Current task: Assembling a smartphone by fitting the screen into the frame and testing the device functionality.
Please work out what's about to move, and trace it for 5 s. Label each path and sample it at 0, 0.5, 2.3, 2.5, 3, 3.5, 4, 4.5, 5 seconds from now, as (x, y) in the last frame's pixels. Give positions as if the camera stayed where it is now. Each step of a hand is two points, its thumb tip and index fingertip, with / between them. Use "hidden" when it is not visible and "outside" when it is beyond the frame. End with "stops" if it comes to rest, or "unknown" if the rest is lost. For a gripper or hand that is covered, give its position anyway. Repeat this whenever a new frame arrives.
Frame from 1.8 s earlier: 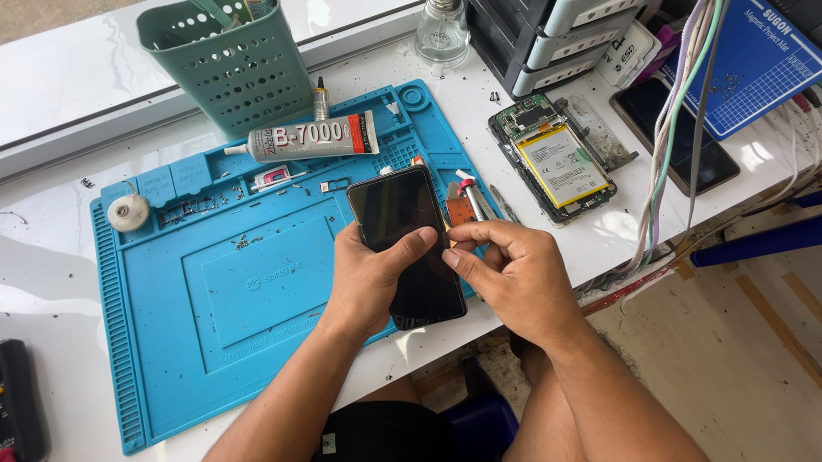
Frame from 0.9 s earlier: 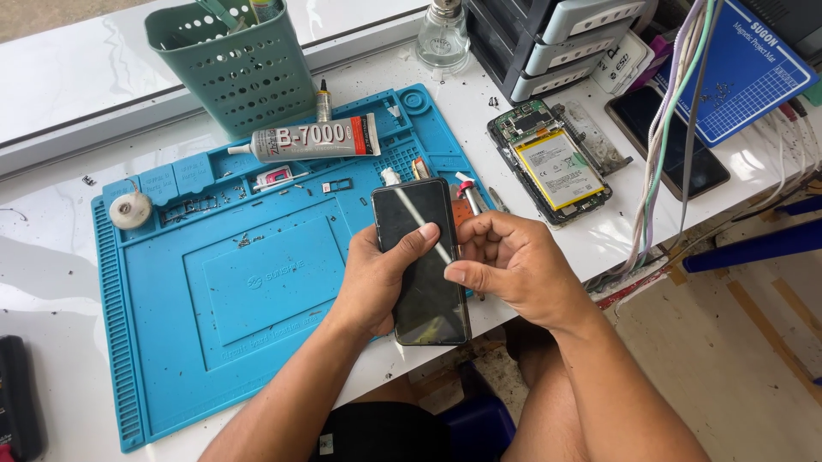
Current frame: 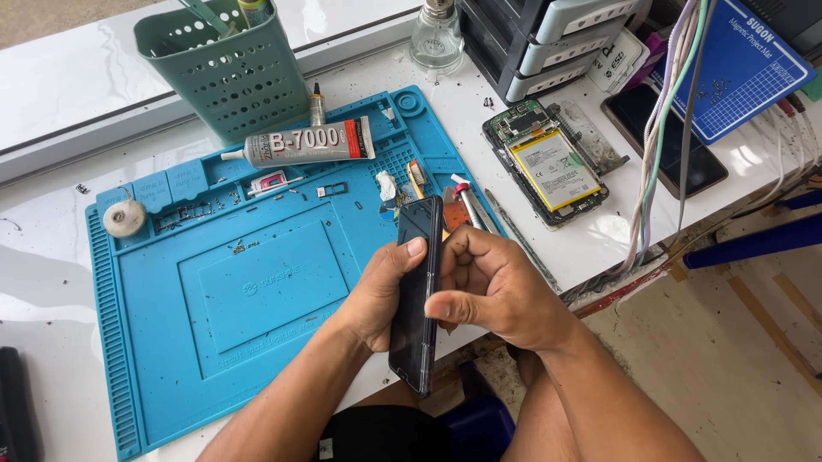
black smartphone: (416, 294) (414, 273) (446, 308) (446, 311) (445, 311) (442, 307) (438, 297) stops
left hand: (433, 238)/(437, 269) (419, 225)/(419, 243) (436, 252)/(423, 244) (436, 251)/(423, 243) (434, 249)/(422, 242) (435, 242)/(424, 240) (442, 240)/(436, 230) (446, 239)/(438, 230) (449, 239)/(441, 230)

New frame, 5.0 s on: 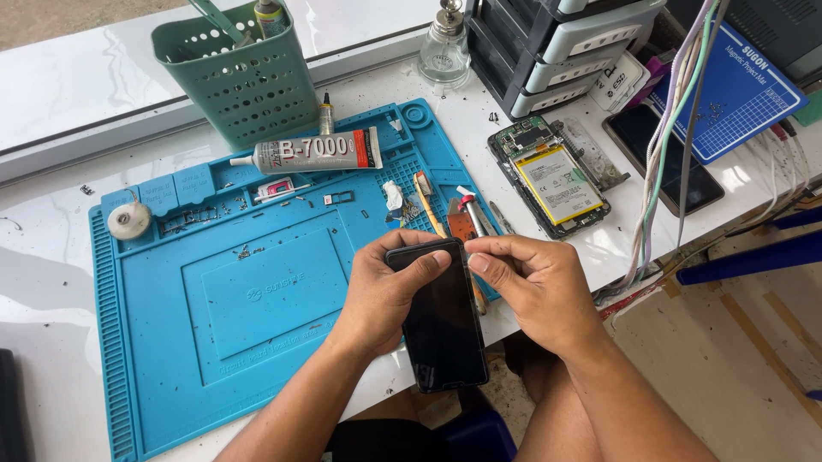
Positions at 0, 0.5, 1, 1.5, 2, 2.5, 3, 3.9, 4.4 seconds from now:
black smartphone: (439, 314) (439, 317) (439, 316) (440, 315) (438, 325) (439, 336) (438, 354) (444, 345) (432, 294)
left hand: (454, 257)/(445, 248) (452, 257)/(443, 249) (450, 257)/(442, 251) (450, 257)/(443, 251) (454, 263)/(448, 257) (460, 269)/(454, 265) (460, 271)/(452, 269) (456, 283)/(455, 254) (406, 243)/(402, 230)
right hand: (474, 252)/(465, 246) (472, 254)/(467, 248) (471, 254)/(467, 247) (469, 252)/(464, 246) (468, 265)/(468, 241) (467, 266)/(462, 259) (464, 303)/(450, 258) (480, 264)/(457, 262) (448, 342)/(460, 339)

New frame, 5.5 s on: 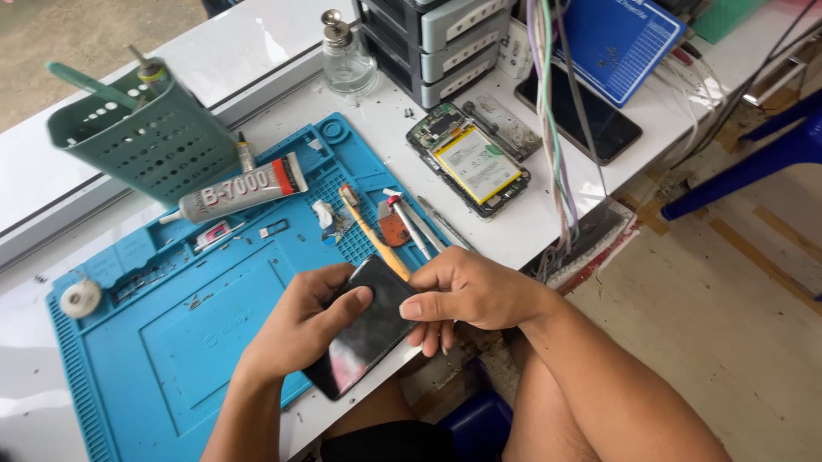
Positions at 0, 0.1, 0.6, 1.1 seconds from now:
black smartphone: (361, 329) (363, 319) (348, 326) (298, 368)
left hand: (370, 289)/(362, 306) (373, 293)/(366, 281) (419, 361)/(370, 247) (364, 389)/(334, 290)
right hand: (403, 309)/(427, 327) (405, 310)/(416, 330) (402, 346)/(439, 351) (405, 323)/(395, 325)

